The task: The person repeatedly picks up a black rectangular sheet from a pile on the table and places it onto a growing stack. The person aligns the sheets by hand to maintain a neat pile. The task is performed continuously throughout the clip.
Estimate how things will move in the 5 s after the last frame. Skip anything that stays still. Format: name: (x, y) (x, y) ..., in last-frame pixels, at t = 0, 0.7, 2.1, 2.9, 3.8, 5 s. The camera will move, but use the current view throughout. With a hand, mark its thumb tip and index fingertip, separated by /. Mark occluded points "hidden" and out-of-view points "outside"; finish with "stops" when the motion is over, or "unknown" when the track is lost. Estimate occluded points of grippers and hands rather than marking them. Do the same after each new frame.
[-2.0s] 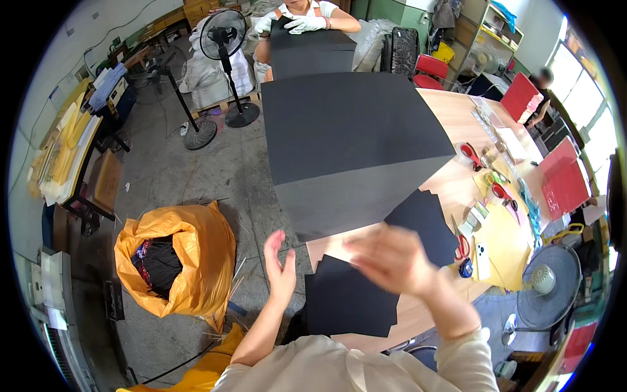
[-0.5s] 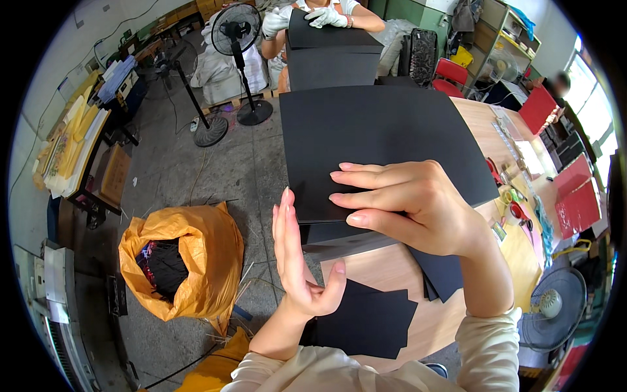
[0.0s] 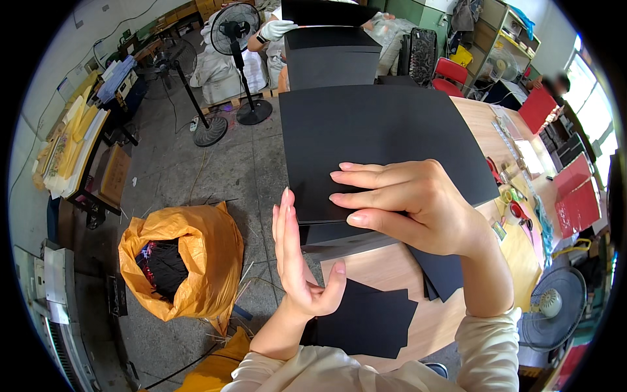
bundle of black sheets: (362, 321) (362, 321) (376, 329) (389, 320) (439, 255) (435, 274)
thin batch of black sheets: (377, 147) (402, 199) hidden hidden hidden hidden
left hand: (340, 259)/(289, 206) (305, 267)/(306, 267) (330, 331)/(326, 309) (353, 319)/(348, 298) (413, 249)/(406, 223) (320, 265)/(278, 218)
right hand: (358, 219)/(349, 200) (423, 252)/(409, 233) (405, 338)/(414, 326) (406, 342)/(411, 336) (452, 276)/(466, 269) (355, 246)/(346, 216)

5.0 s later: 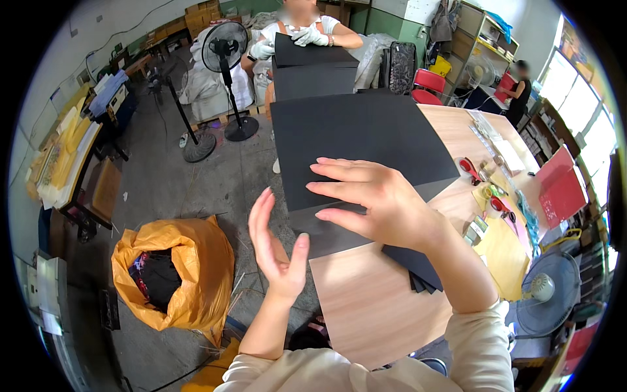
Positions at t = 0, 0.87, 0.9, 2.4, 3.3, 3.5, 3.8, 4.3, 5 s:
left hand: (305, 235)/(269, 196) (320, 226)/(279, 181) (321, 226)/(280, 181) (324, 230)/(280, 187) (323, 233)/(281, 189) (325, 233)/(281, 188) (324, 233)/(282, 191) (326, 234)/(278, 185) (320, 229)/(272, 186)
right hand: (332, 214)/(322, 187) (326, 191)/(321, 182) stops

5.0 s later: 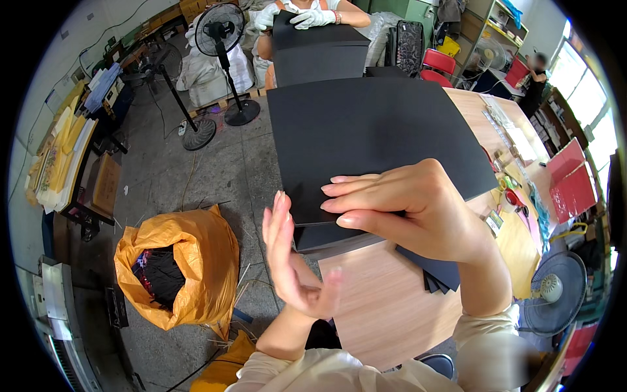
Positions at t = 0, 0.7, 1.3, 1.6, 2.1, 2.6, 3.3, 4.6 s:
thin batch of black sheets: (373, 141) (401, 257) (382, 322) stops
thin batch of black sheets: hidden hidden (383, 134) (383, 134) (376, 146) (379, 140) stops
left hand: (342, 261)/(279, 211) (261, 288)/(248, 277) (276, 267)/(272, 254) (292, 259)/(280, 225) (294, 265)/(276, 219) (318, 263)/(286, 207) (323, 258)/(288, 205) (316, 267)/(277, 208)
right hand: (350, 217)/(346, 206) (415, 309)/(413, 304) (363, 343)/(367, 331) (380, 267)/(378, 241) (354, 234)/(346, 215) (357, 217)/(349, 202) (362, 213)/(352, 200) (361, 212)/(353, 201)

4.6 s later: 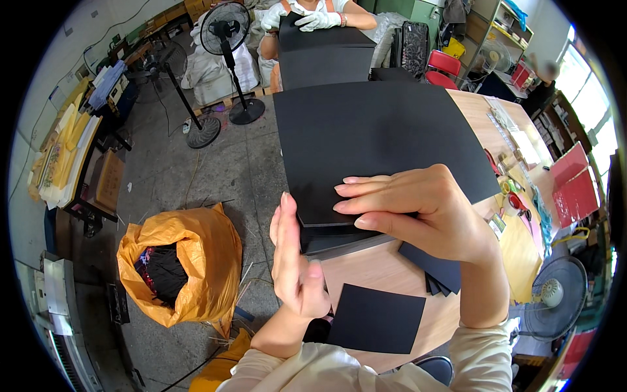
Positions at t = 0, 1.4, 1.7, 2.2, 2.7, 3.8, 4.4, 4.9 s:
thin batch of black sheets: (378, 145) (374, 332) (372, 328) stops
left hand: (318, 271)/(279, 213) (332, 324)/(323, 312) (332, 320)/(320, 306) (315, 271)/(277, 231) (329, 268)/(289, 224) (341, 254)/(295, 204) (346, 257)/(294, 205) unknown
right hand: (363, 218)/(355, 207) (362, 357)/(361, 345) (373, 337)/(376, 328) (352, 249)/(342, 220) (351, 237)/(341, 213) (359, 222)/(341, 198) unknown

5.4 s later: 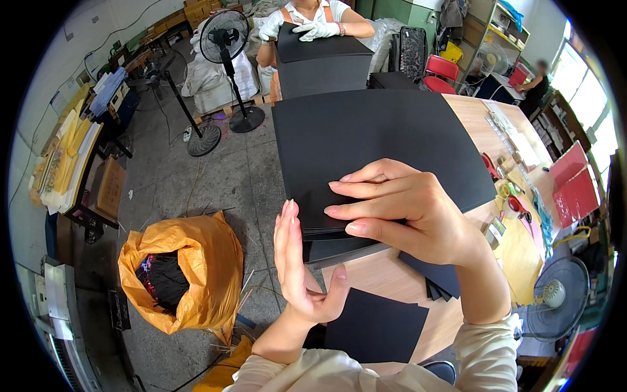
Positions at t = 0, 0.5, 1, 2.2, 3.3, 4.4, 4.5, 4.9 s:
thin batch of black sheets: (377, 155) (381, 149) (387, 146) (385, 150) (389, 153) (372, 336) (371, 334) (375, 329)
left hand: (340, 265)/(291, 216) (313, 230)/(301, 203) (309, 225)/(296, 195) (313, 237)/(294, 204) (306, 222)/(305, 202) (323, 319)/(323, 316) (323, 315)/(323, 313) (306, 293)/(299, 288)
right hand: (352, 229)/(339, 210) (353, 230)/(339, 208) (353, 223)/(342, 204) (351, 227)/(344, 208) (353, 232)/(344, 204) (361, 365)/(354, 351) (361, 367)/(354, 354) (373, 343)/(373, 335)

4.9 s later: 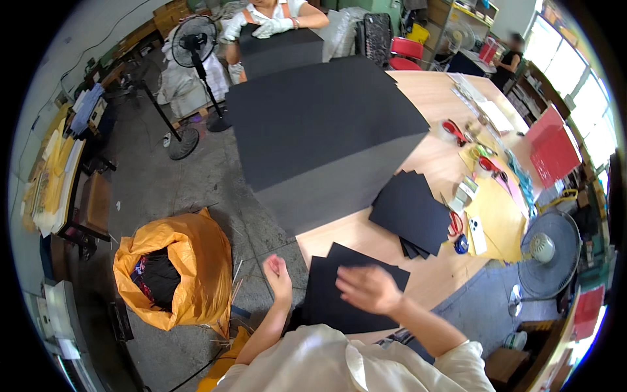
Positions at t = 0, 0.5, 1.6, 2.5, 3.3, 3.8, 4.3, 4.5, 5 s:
left hand: (283, 261)/(277, 257) (260, 204)/(229, 171) (265, 201)/(230, 167) (273, 189)/(232, 146) (276, 189)/(234, 150) stops
right hand: (347, 295)/(343, 284) (295, 181)/(280, 148) (292, 171)/(284, 146) (288, 152)/(285, 137) (289, 150)/(283, 140) unknown

